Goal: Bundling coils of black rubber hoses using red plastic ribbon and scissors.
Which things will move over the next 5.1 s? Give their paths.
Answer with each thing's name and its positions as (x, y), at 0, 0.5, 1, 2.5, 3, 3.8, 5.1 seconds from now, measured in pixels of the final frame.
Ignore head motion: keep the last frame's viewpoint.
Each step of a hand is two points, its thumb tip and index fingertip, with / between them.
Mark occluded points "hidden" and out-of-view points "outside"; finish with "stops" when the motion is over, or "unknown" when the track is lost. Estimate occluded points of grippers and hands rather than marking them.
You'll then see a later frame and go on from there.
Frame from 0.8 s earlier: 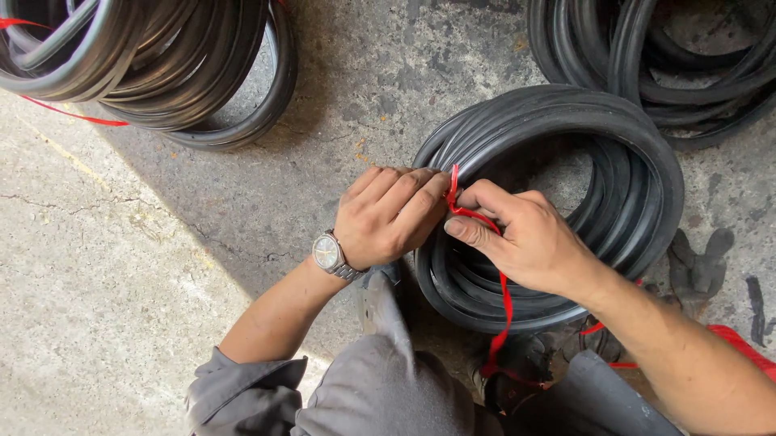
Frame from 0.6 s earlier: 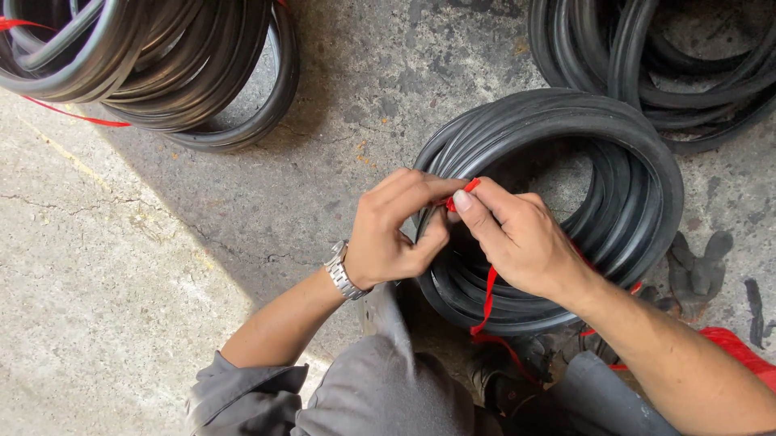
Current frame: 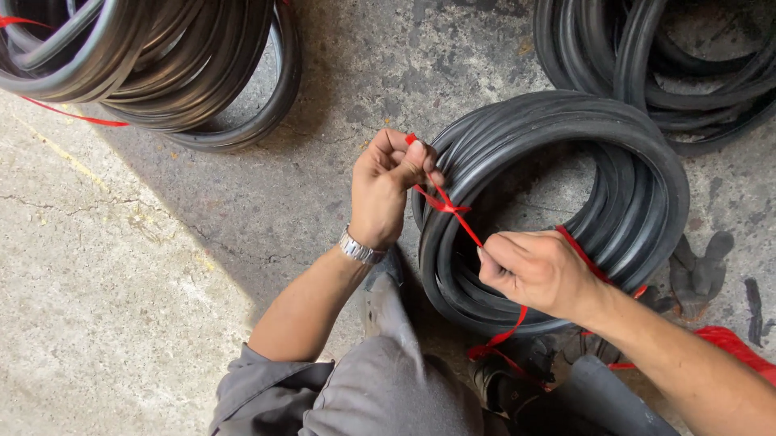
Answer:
red plastic ribbon: (452, 210) (446, 198) (437, 195) (464, 223) (479, 248) (445, 222) (403, 176)
left hand: (428, 145)/(425, 152) (409, 132)/(413, 138) (402, 143)/(404, 148) (448, 219)/(450, 206) (443, 244)/(449, 234) (415, 214)/(429, 200) (372, 147)/(359, 149)
right hand: (481, 257)/(503, 261) (472, 249)/(480, 259) (455, 207)/(484, 230) (462, 244)/(478, 238) (470, 217)/(464, 197) (472, 246)/(475, 234) (544, 342)/(565, 337)

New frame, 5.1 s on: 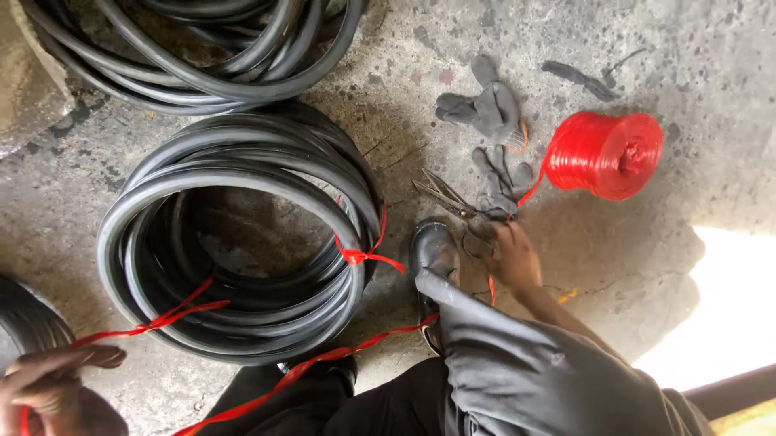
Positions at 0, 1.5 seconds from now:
red plastic ribbon: (152, 325) outside
metal scissors: (461, 210) (204, 262)
left hand: (51, 375)/(81, 360) outside/(12, 434)
right hand: (486, 244)/(496, 223) (244, 298)/(184, 200)

